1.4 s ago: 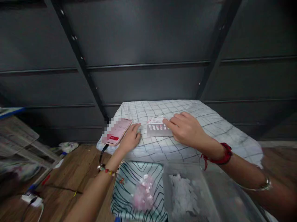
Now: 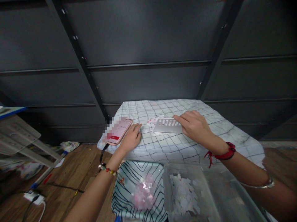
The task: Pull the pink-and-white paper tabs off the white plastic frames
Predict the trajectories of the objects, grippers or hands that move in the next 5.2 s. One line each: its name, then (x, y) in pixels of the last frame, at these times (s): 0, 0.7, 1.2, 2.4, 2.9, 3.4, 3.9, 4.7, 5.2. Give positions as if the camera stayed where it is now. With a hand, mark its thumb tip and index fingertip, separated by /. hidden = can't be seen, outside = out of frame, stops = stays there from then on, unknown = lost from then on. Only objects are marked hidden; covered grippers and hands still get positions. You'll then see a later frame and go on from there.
white slotted plastic frame: (169, 126) (169, 128) (169, 128) (169, 127) (170, 128) (174, 130) (172, 129) (174, 127) (169, 127)
right hand: (182, 120)/(174, 118) (181, 123)/(173, 120) (182, 123)/(173, 120) (183, 123)/(174, 120) (183, 123)/(175, 120) (188, 126)/(179, 122) (187, 127)/(178, 123) (187, 123)/(179, 119) (182, 124)/(173, 120)

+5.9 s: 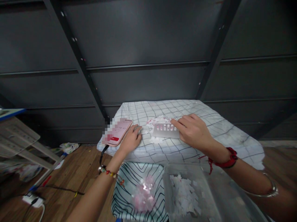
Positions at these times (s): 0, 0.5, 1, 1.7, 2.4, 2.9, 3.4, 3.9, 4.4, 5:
white slotted plastic frame: (167, 130) (170, 129) (170, 130) (172, 129) (168, 128) (164, 127) (164, 130) (162, 128) (157, 128) (165, 132)
right hand: (180, 125)/(171, 123) (183, 125)/(175, 122) (183, 126)/(176, 123) (184, 126)/(177, 123) (181, 124)/(172, 121) (175, 123)/(168, 122) (176, 125)/(169, 124) (174, 124)/(166, 123) (167, 124)/(162, 124) (180, 128)/(170, 126)

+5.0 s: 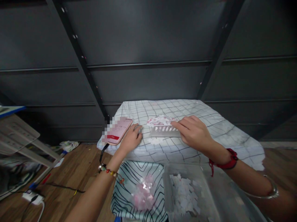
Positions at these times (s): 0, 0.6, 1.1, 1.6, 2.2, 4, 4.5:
white slotted plastic frame: (166, 131) (160, 132) (170, 133) (169, 135) (191, 140) (182, 115) (185, 114)
left hand: (141, 133)/(143, 127) (138, 132)/(141, 126) (139, 133)/(142, 126) (140, 132)/(142, 126) (141, 131)/(143, 126) (144, 123)/(145, 121) (146, 119)/(146, 116)
right hand: (181, 127)/(171, 125) (174, 127)/(165, 127) (186, 126)/(175, 126) (180, 125)/(171, 128) (204, 129)/(194, 133) (192, 110)/(188, 108) (197, 109)/(195, 108)

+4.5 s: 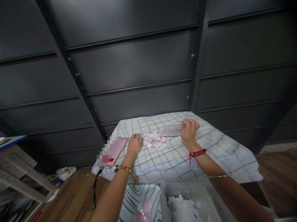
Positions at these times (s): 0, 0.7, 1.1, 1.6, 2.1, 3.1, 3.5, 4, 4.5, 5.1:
white slotted plastic frame: (173, 129) (170, 137) (170, 137) (171, 135) (171, 136) (172, 136) (174, 140) (175, 142) (172, 145) (170, 145)
left hand: (140, 137)/(140, 134) (140, 136)/(142, 136) (140, 137)/(143, 136) (141, 137)/(143, 136) (141, 137)/(144, 136) (142, 139)/(144, 137) (141, 151)/(141, 144) stops
right hand: (182, 124)/(180, 123) (179, 130)/(175, 129) (178, 129)/(175, 129) (179, 129)/(176, 128) (179, 129)/(176, 129) (180, 128)/(179, 128) (180, 134)/(180, 134) (181, 136)/(181, 137) (179, 137)/(178, 138) (177, 139)/(175, 139)

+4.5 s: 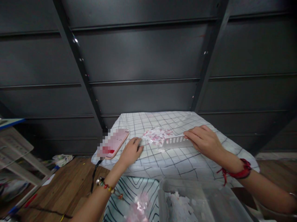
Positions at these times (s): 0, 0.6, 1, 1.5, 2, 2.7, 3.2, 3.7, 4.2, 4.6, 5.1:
white slotted plastic frame: (178, 142) (176, 142) (176, 141) (176, 140) (178, 137) (177, 138) (178, 143) (176, 141) (181, 147) (188, 147) (176, 133)
right hand: (186, 135)/(185, 136) (185, 136)/(182, 137) (185, 134)/(184, 135) (185, 134)/(183, 134) (187, 132)/(184, 131) (186, 133)/(184, 134) (189, 137)/(186, 137) (183, 136)/(182, 136) (190, 139)/(188, 140) (197, 138)/(194, 139) (183, 126)/(182, 126)

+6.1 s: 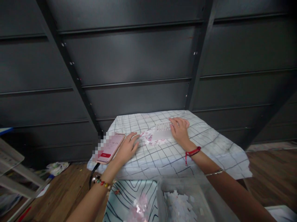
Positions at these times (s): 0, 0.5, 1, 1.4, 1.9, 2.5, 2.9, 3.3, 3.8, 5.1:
white slotted plastic frame: (164, 131) (165, 131) (164, 131) (164, 130) (166, 129) (172, 132) (173, 132) (173, 130) (175, 134) (165, 132)
left hand: (138, 142)/(140, 136) (140, 146)/(138, 135) (140, 146)/(138, 136) (140, 146)/(138, 136) (139, 146)/(138, 136) (139, 146)/(138, 137) (139, 146)/(138, 137) (139, 146)/(138, 137) (140, 146)/(138, 137) (144, 153)/(143, 138)
right hand: (172, 126)/(169, 119) (172, 125)/(171, 119) (171, 126)/(172, 119) (171, 126)/(172, 119) (174, 122)/(172, 120) (180, 127)/(178, 125) (180, 127)/(178, 125) (181, 125)/(179, 123) (182, 129)/(180, 127) (172, 127)/(171, 124)

